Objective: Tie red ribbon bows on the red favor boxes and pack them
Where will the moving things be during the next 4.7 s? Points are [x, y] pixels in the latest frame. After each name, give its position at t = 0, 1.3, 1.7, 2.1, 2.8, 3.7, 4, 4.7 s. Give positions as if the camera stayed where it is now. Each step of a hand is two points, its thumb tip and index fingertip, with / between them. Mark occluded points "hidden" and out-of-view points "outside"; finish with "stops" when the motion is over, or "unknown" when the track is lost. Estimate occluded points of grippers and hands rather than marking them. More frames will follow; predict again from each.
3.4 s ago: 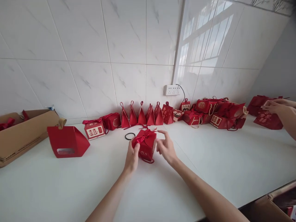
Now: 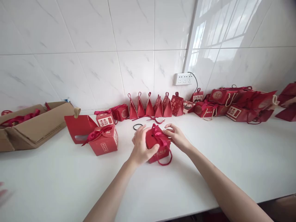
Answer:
left hand: [156, 144]/[151, 129] [149, 136]/[145, 126] [154, 136]/[145, 127] [157, 139]/[145, 128] [145, 129]/[142, 131] [145, 130]/[141, 138] [153, 135]/[144, 129] [153, 139]/[151, 127]
right hand: [161, 129]/[166, 130] [159, 146]/[167, 148] [157, 149]/[166, 157] [161, 142]/[170, 152] [162, 131]/[168, 138] [161, 129]/[164, 136] [158, 136]/[159, 134] [158, 146]/[159, 126]

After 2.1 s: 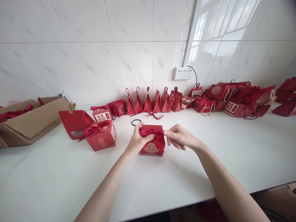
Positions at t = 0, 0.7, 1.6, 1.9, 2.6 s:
left hand: [155, 134]/[144, 123] [143, 124]/[140, 126] [143, 125]/[139, 133] [151, 130]/[142, 125] [152, 134]/[149, 122]
right hand: [159, 136]/[168, 147] [160, 126]/[167, 132] [159, 124]/[162, 131] [157, 131]/[157, 129] [156, 141]/[158, 121]

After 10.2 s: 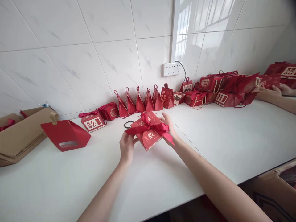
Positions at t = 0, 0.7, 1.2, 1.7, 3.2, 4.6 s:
square red favor box with petal top and ribbon bow: [148, 131] [140, 129] [138, 136] [140, 136] [138, 135] [137, 133]
left hand: [133, 131]/[135, 131] [146, 139]/[130, 128] [133, 129]/[128, 132] [133, 132]/[127, 140] [140, 134]/[127, 126] [129, 130]/[128, 136]
right hand: [162, 112]/[155, 121] [150, 119]/[154, 123] [145, 126]/[151, 130] [147, 119]/[153, 127] [146, 122]/[152, 133] [145, 126]/[151, 132]

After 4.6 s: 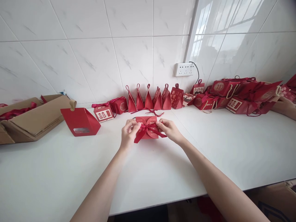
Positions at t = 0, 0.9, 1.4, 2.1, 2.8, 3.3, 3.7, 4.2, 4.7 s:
right hand: [156, 121]/[160, 129] [156, 122]/[160, 129] [156, 121]/[161, 129] [157, 120]/[164, 129] [156, 120]/[161, 130] [158, 118]/[165, 129] [156, 120]/[161, 131] [156, 120]/[158, 129] [144, 137]/[152, 149]

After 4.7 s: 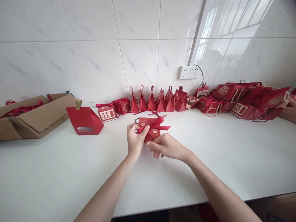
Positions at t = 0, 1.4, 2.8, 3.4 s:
left hand: [146, 126]/[140, 133] [145, 126]/[136, 126] unknown
right hand: [147, 139]/[155, 151] [146, 142]/[151, 148] [148, 140]/[155, 149] [140, 156]/[148, 162]

